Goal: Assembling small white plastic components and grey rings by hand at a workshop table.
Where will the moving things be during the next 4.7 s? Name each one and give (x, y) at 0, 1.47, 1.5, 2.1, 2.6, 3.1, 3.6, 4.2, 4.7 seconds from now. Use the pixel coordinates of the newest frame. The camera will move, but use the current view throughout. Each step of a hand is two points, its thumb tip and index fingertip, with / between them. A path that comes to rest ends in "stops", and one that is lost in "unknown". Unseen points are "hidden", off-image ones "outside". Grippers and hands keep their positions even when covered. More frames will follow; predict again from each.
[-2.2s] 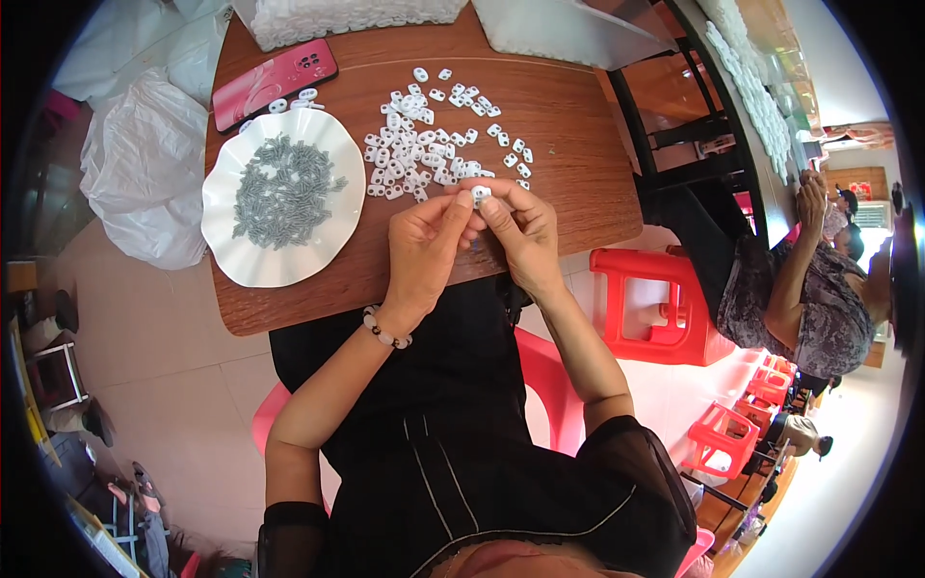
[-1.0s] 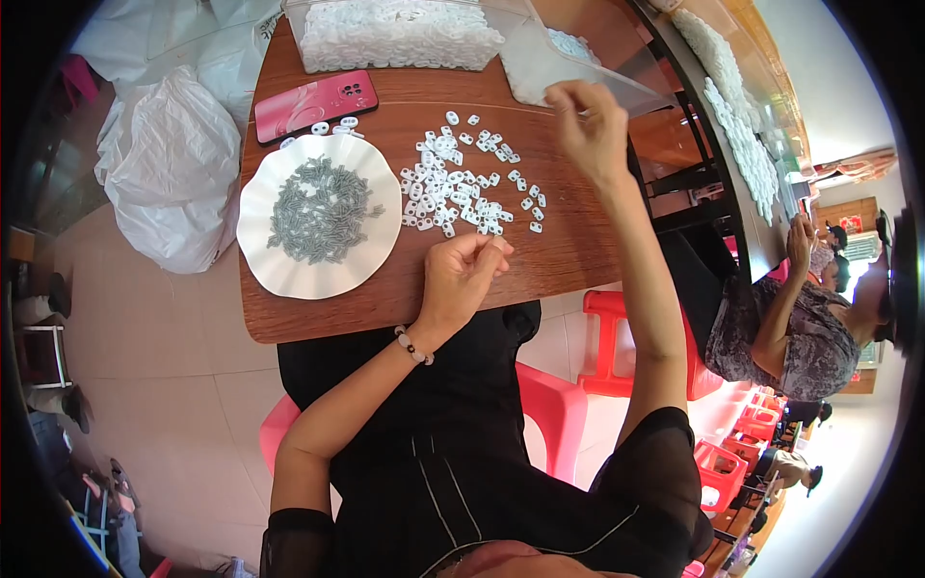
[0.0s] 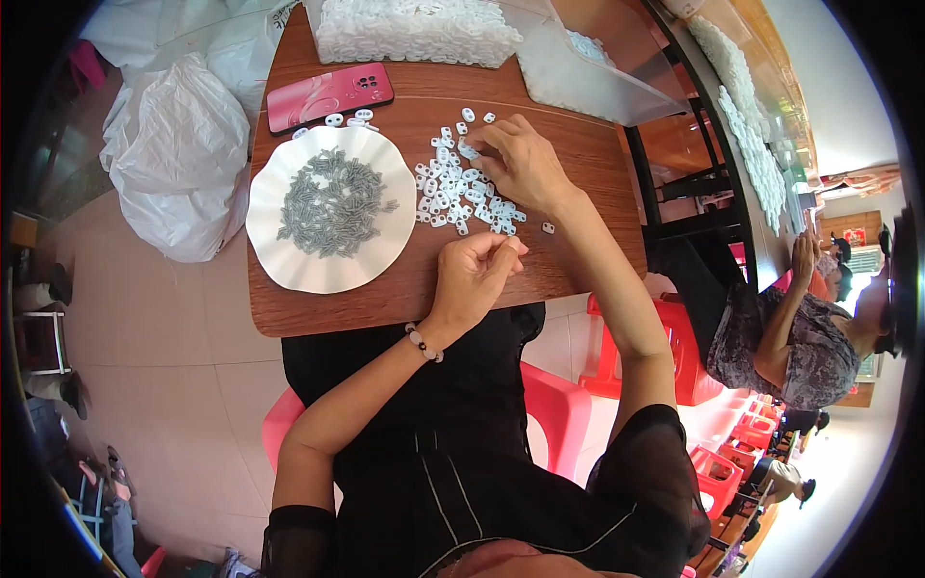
white plastic insert piece: (468, 149) hidden hidden (462, 272) (436, 266) (448, 228) (469, 216) (492, 202) (477, 218)
left hand: (516, 243)/(523, 253) (490, 253)/(502, 268) (488, 258)/(499, 271) (447, 269)/(455, 276) (417, 264)/(426, 278) (436, 228)/(448, 241) (475, 219)/(474, 218) (488, 211)/(487, 200) (474, 218)/(470, 218)
right hand: (484, 162)/(477, 142) (512, 266)/(510, 255) (510, 269)/(508, 259) (467, 287)/(466, 258) (435, 283)/(429, 254) (453, 243)/(448, 210) (491, 215)/(484, 195) (499, 212)/(498, 189) (528, 195)/(526, 175)

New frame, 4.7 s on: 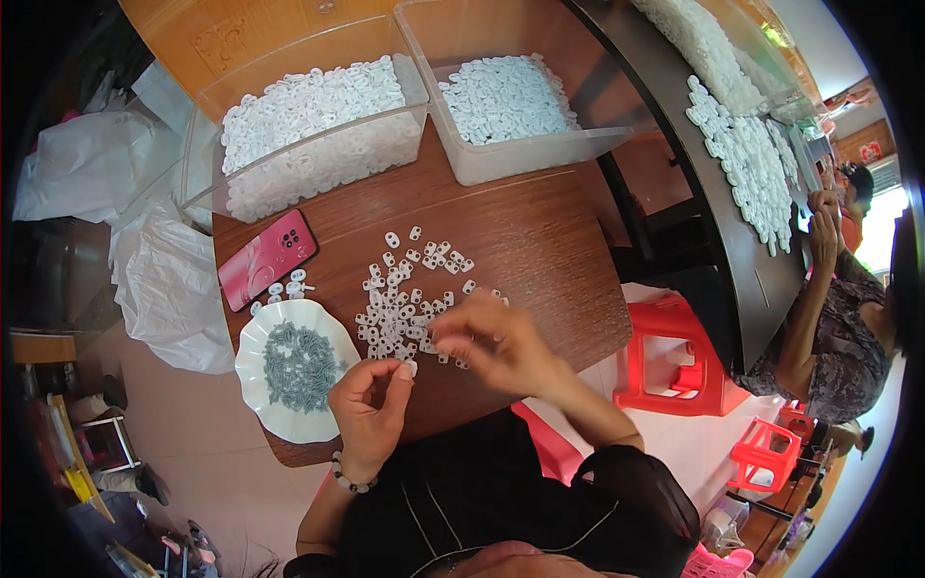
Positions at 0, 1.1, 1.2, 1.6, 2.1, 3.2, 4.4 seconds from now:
white plastic insert piece: (410, 368) (372, 393) (373, 392) (374, 388) (376, 397) (390, 400) (447, 386)
white oval cord lock: hidden hidden hidden hidden (472, 40) (399, 378) (447, 364)
left hand: (407, 371)/(405, 369) (366, 395)/(364, 391) (367, 392)/(365, 391) (369, 389)/(367, 388) (367, 400)/(368, 395) (379, 403)/(389, 395) (443, 391)/(452, 385)
right hand: (446, 346)/(440, 327) (520, 78)/(520, 70) (525, 78)/(524, 71) (525, 75)/(526, 71) (476, 29)/(470, 34) (402, 366)/(393, 362) (450, 350)/(438, 345)

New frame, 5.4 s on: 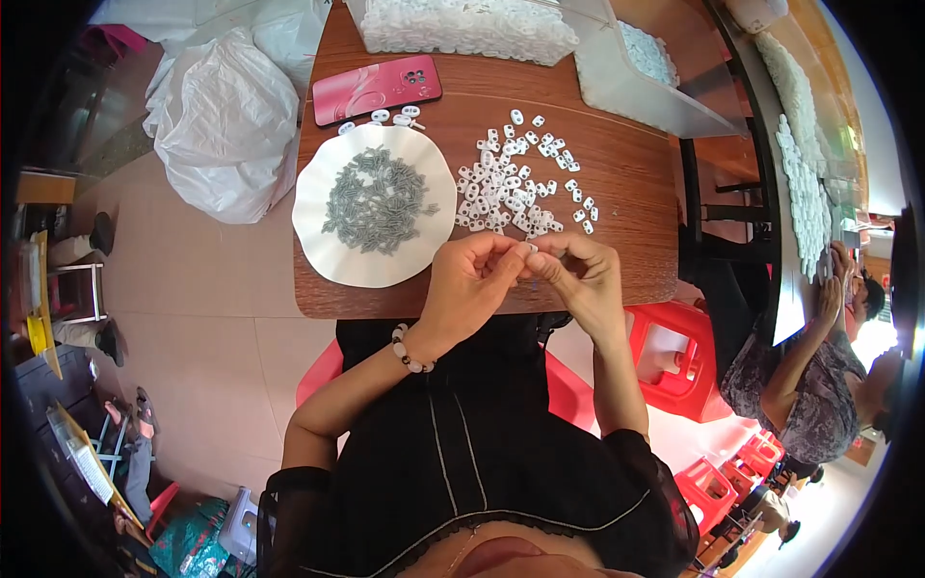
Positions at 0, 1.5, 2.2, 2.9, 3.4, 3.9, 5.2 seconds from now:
white plastic insert piece: (530, 249) (537, 258) (526, 258) (521, 256) (511, 258) (503, 254) hidden
left hand: (524, 252)/(526, 258) (424, 222)/(424, 208) (425, 209)/(420, 203) (427, 208)/(421, 203) (428, 206)/(422, 201) (400, 189)/(401, 185) (400, 206)/(409, 191)
right hand: (533, 256)/(531, 249) (537, 264)/(534, 264) (527, 263)/(524, 265) (522, 262)/(518, 261) (513, 260)/(510, 263) (505, 258)/(501, 259) (438, 214)/(438, 209)

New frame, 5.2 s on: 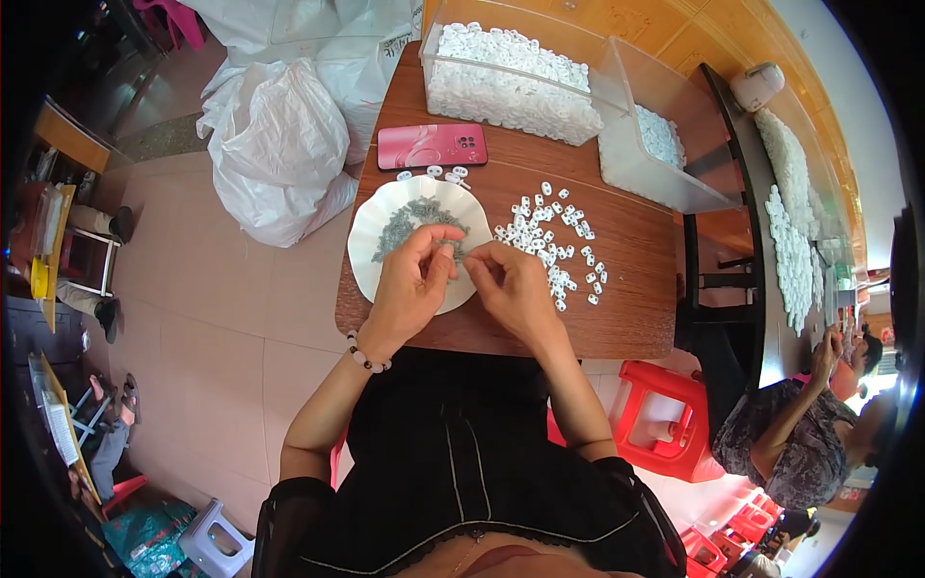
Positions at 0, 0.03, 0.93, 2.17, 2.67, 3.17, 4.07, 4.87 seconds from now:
small grey metal spring: (457, 257) (457, 255) hidden hidden (513, 323) stops
left hand: (450, 249)/(459, 238) (450, 250)/(458, 239) (491, 275)/(496, 271) (499, 303)/(502, 308) (508, 321)/(506, 324) stops
right hand: (479, 261)/(478, 258) (476, 262)/(476, 256) (504, 286)/(503, 282) (523, 311)/(517, 311) (532, 320)/(527, 326) (532, 326)/(527, 329) (529, 323)/(525, 328) (529, 319)/(523, 324)

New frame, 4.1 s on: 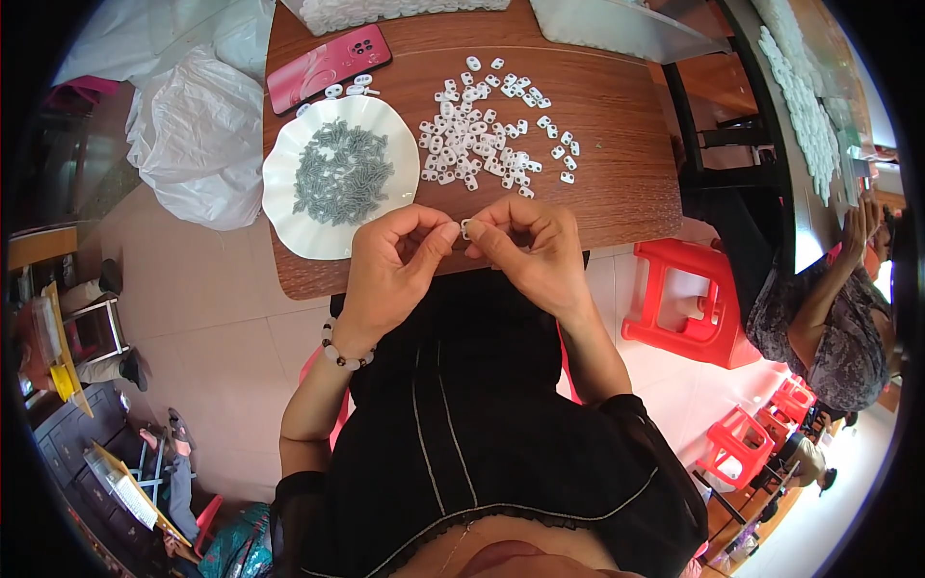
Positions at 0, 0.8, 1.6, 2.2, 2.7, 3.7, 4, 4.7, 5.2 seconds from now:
white plastic insert piece: (467, 230) (468, 225) (465, 225) (465, 227) (474, 219) (590, 212) (582, 209) (564, 207) (549, 205)
small grey metal spring: (460, 230) (459, 227) (458, 225) (459, 227) (466, 219) (581, 209) (574, 206) (555, 205) (539, 204)
left hand: (452, 231)/(452, 234) (450, 225)/(456, 231) (449, 228)/(453, 229) (452, 231)/(456, 232) (452, 219)/(461, 226) (504, 183)/(505, 173) (455, 157)/(452, 140) (485, 149)/(482, 140) (506, 172)/(511, 180)
right hand: (479, 228)/(477, 234) (478, 222)/(475, 230) (475, 220)/(474, 230) (477, 224)/(477, 234) (484, 216)/(480, 221) (599, 210)/(590, 216) (591, 207)/(583, 212) unknown

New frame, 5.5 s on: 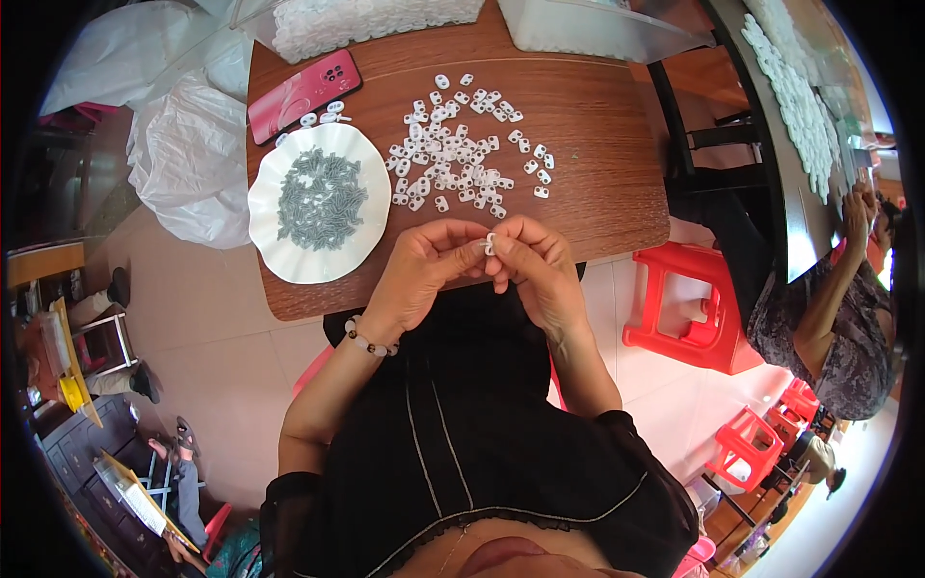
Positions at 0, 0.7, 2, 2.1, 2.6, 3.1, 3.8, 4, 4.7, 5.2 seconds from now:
white plastic insert piece: (491, 244) (481, 260) (482, 259) (483, 257) (484, 256) (483, 257) (480, 257) (474, 260) (486, 294) (486, 298)
white oval plastic housing: (478, 222) (472, 266) (458, 251) (459, 251) (462, 252) (458, 252) (458, 251) (464, 257) (475, 286) (477, 290)
left hand: (477, 242)/(487, 236) (463, 269)/(480, 258) (445, 250)/(462, 246) (445, 250)/(460, 247) (449, 253)/(461, 250) (446, 252)/(458, 250) (451, 257)/(456, 249) (457, 264)/(460, 254) (463, 287)/(471, 284) (462, 289)/(476, 291)
right hand: (504, 238)/(491, 243) (493, 253)/(482, 260) (493, 254)/(487, 256) (493, 255)/(489, 258) (493, 254)/(492, 259) (494, 251)/(490, 258) (489, 256)/(487, 261) (483, 259)/(479, 262) (488, 299)/(457, 263) (489, 306)/(460, 274)

